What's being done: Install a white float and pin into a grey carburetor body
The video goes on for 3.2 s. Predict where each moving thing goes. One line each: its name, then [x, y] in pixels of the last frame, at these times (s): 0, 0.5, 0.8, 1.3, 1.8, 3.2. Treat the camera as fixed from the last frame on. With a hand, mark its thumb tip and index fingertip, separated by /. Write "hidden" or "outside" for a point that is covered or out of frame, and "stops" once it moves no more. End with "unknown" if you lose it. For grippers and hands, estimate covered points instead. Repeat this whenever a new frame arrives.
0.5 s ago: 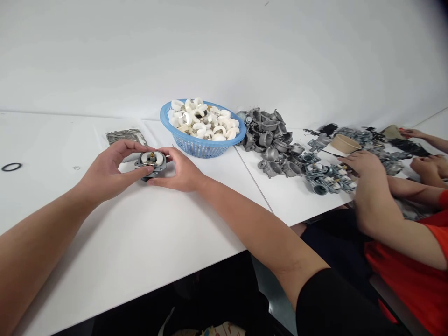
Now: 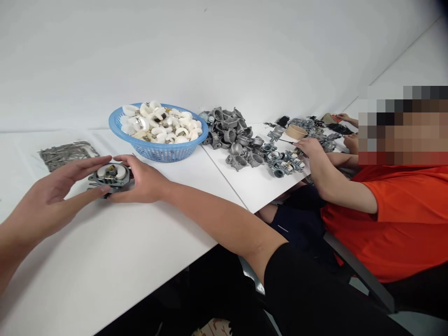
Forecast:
grey carburetor body with white float: [112, 178] [111, 175] [108, 176] [109, 174] [115, 170] [128, 162]
right hand: [100, 202]/[110, 156] [106, 197]/[110, 162] [106, 194]/[113, 160] [106, 187]/[120, 156] [116, 180]/[129, 154] [129, 170]/[131, 158]

